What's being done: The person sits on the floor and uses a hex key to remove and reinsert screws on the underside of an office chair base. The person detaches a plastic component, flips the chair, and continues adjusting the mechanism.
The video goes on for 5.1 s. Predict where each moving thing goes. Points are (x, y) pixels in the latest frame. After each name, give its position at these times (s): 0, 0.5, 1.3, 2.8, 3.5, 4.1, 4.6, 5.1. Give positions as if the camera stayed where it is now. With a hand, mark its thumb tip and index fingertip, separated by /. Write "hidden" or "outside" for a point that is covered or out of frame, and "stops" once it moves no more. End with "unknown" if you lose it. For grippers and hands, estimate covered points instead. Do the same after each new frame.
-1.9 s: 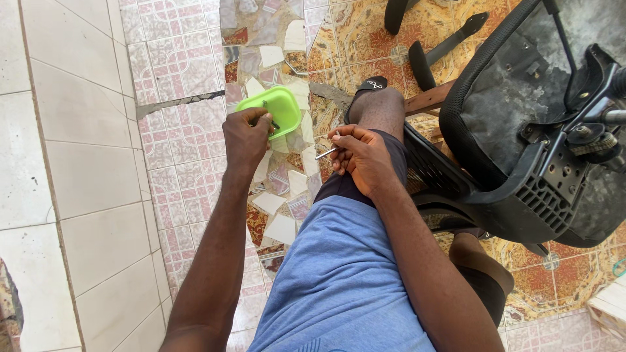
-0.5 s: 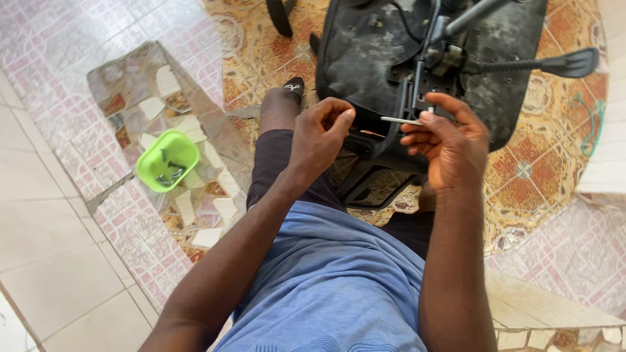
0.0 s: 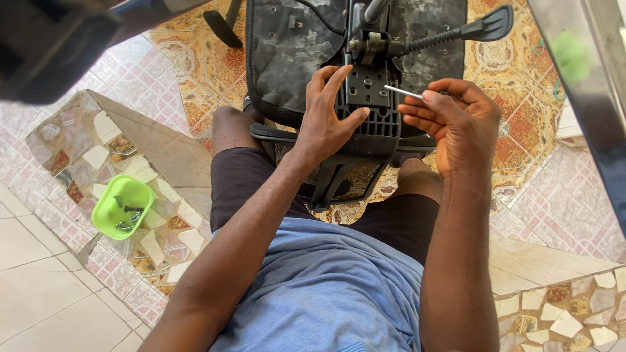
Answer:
silver hex key: (404, 93) (398, 86) (397, 86) (395, 76) (396, 77) (401, 72) (398, 73) (397, 77)
chrome wheeled chair base: (592, 98) (592, 98) (592, 98) (585, 90) (605, 67) stops
left hand: (365, 112)/(349, 69) (366, 113)/(351, 76) (368, 108)/(367, 79) (389, 92)/(383, 89) (388, 91)/(381, 89) (388, 92)/(381, 88) (387, 94)/(382, 89) (372, 91)/(383, 73)
right hand: (430, 93)/(430, 85) (416, 71)/(415, 71) (411, 66)/(408, 51) (540, 57)/(514, 40) (493, 76)/(485, 63) (410, 71)/(406, 59) (417, 65)/(402, 57) (407, 58)/(395, 43)

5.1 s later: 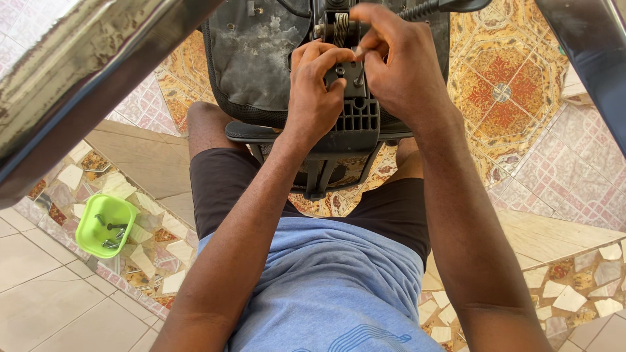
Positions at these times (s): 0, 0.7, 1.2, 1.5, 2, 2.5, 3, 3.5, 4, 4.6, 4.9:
silver hex key: (362, 68) (368, 64) (369, 64) (366, 58) (365, 60) (366, 62) (365, 62) (366, 55) (361, 66) (367, 61) (367, 62)
left hand: (341, 82)/(350, 62) (340, 77)/(347, 69) (339, 76)/(348, 68) (338, 75)/(349, 68) (338, 76)/(348, 70) stops
right hand: (370, 45)/(354, 29) (368, 64)/(372, 46) (387, 44)/(373, 51) (372, 43)/(370, 35) (374, 44)/(360, 42) (379, 58)/(371, 40) (383, 44)/(373, 45) (376, 42)/(372, 27) (359, 50)/(360, 52) (372, 49)/(369, 46) (369, 43)/(369, 37)

